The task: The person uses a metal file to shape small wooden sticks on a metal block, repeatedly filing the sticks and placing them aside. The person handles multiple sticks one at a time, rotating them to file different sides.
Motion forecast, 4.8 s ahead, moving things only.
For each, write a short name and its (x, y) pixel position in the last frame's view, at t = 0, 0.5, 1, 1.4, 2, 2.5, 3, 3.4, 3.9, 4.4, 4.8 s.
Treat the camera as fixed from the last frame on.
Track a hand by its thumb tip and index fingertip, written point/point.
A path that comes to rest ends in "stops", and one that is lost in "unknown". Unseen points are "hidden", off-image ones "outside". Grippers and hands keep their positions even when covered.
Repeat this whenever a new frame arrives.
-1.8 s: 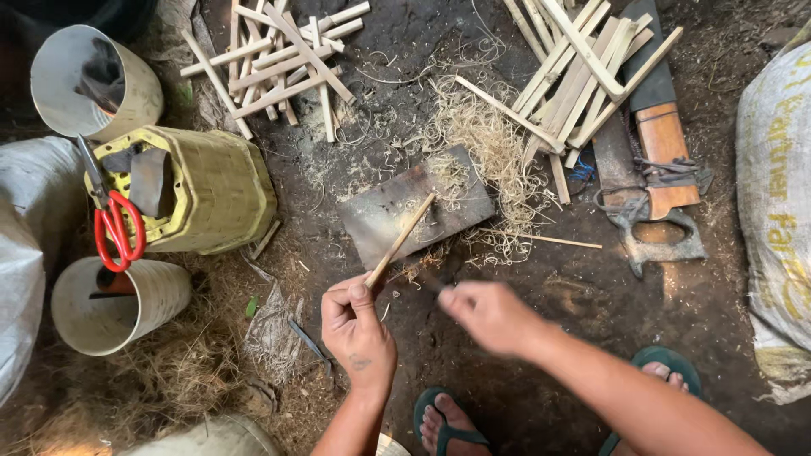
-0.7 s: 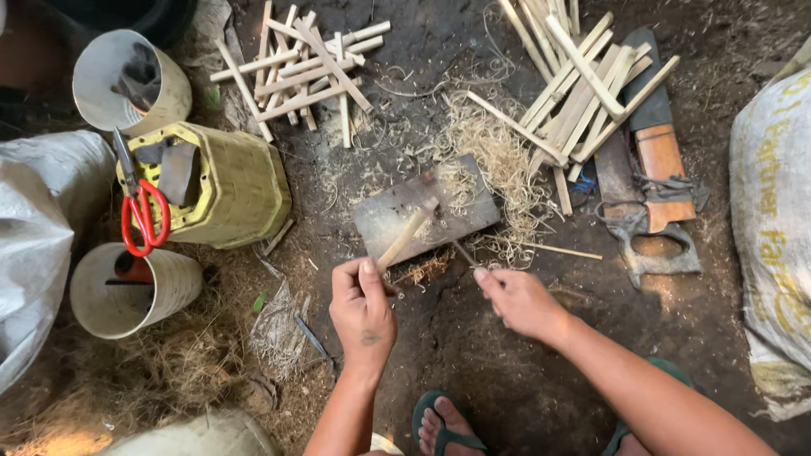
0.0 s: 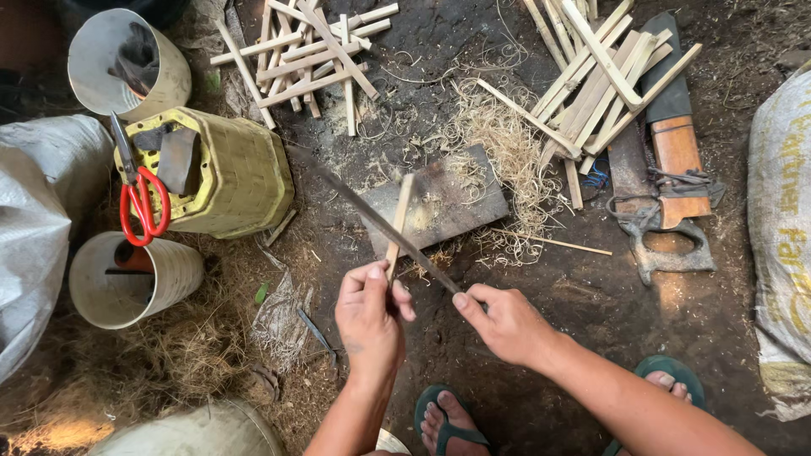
long metal blade with wooden handle: (393, 236) (413, 223) (437, 244) (403, 228) (451, 240) (450, 239) (457, 211) (383, 238) (410, 221) (368, 252) (415, 235)
pale wooden stick: (398, 228) (413, 241) (408, 240) (409, 244) (406, 242) (405, 236) (414, 237) (414, 231) (411, 230) (412, 225) (411, 237)
left hand: (372, 272)/(386, 269) (372, 275)/(389, 268) (366, 274)/(369, 282) (358, 276)/(361, 285) (357, 275)/(359, 284) (359, 274)/(366, 273) (375, 272)/(383, 275) (383, 265)/(385, 279) (379, 264)/(382, 282) (369, 266)/(373, 284) (368, 265)/(372, 283)
right hand: (459, 302)/(470, 318) (468, 292)/(479, 319) (455, 266)/(465, 297) (447, 290)/(460, 307) (467, 266)/(471, 284) (470, 269)/(476, 298) (475, 260)/(480, 292) (454, 299)/(466, 316) (470, 280)/(483, 300) (450, 317)/(458, 327) (465, 293)/(482, 308)

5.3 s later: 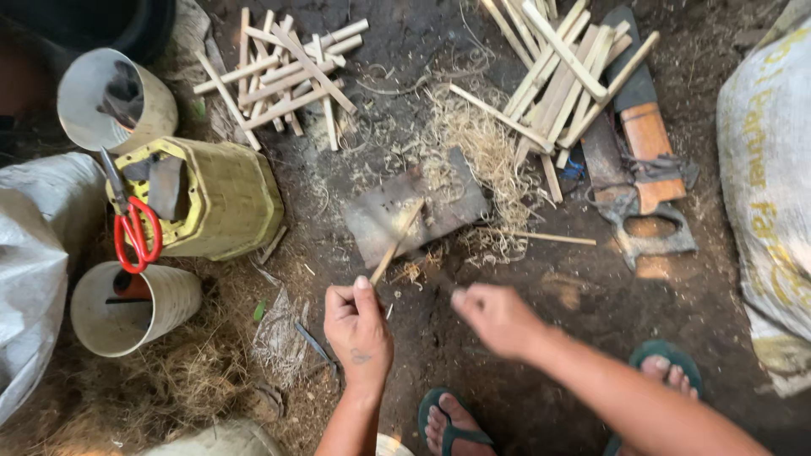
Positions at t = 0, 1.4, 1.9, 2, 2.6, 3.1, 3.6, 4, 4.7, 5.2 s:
long metal blade with wooden handle: (424, 262) (433, 214) (460, 231) (445, 204) (422, 216) (392, 232) (392, 232) (431, 216) (446, 210) (446, 210)
pale wooden stick: (395, 243) (396, 247) (418, 246) (416, 251) (453, 239) (468, 243) (431, 242) (319, 145) (309, 154) (309, 154)
pale wooden stick: (564, 49) (564, 49) (564, 49) (564, 49) (564, 49) (564, 49) (564, 49) (564, 49) (578, 50) (406, 258)
left hand: (364, 283)/(370, 301) (365, 281)/(374, 279) (382, 281)/(394, 278) (382, 283)/(393, 279) (389, 301)/(410, 294) (433, 321)/(441, 323) (428, 320)/(426, 304) (348, 225)/(365, 225) (458, 290)/(459, 279) (350, 250)/(343, 221)
right hand: (459, 296)/(472, 316) (472, 267)/(490, 297) (482, 263)/(496, 287) (485, 249)/(503, 269) (475, 252)/(494, 236) (448, 263)/(443, 267) (412, 271)/(421, 270) (486, 257)/(486, 256) (601, 117)/(616, 106) (466, 310)/(466, 296)

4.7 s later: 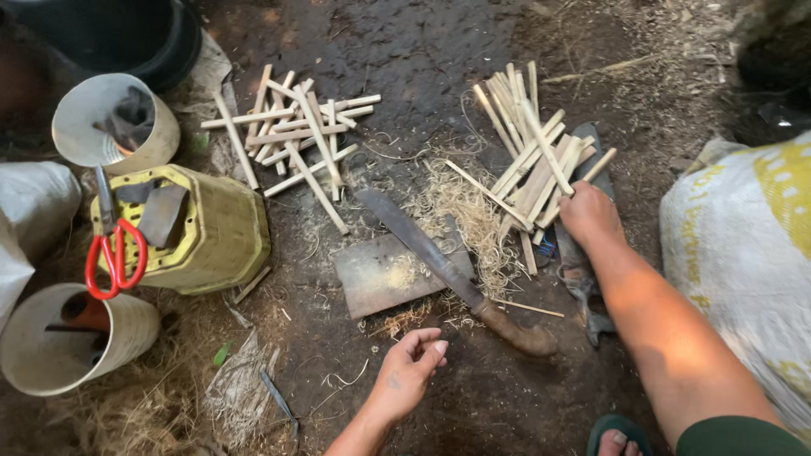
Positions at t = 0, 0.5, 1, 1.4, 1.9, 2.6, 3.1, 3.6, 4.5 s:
long metal blade with wooden handle: (433, 258) (433, 258) (432, 266) (459, 243) (440, 225) (426, 281) (430, 277) (449, 280) (401, 270)
pale wooden stick: (546, 147) (398, 307) (376, 278) (393, 269) (406, 268) (403, 273) (402, 271) (395, 273) (405, 297)
left hand: (444, 344)/(442, 333) (354, 296)/(345, 267) (356, 297)/(353, 280) (380, 286)/(369, 270) (401, 285)/(389, 274) (405, 289)/(395, 276) (398, 290)/(386, 279) (383, 297)/(375, 286) (386, 322)/(380, 313)
right hand: (564, 202)/(576, 195) (450, 363)/(448, 350) (476, 333)/(488, 305) (476, 333)/(467, 335) (469, 329)/(459, 336) (449, 325)/(457, 352) (450, 326)/(456, 351) (462, 321)/(466, 337) (445, 336)/(447, 357)

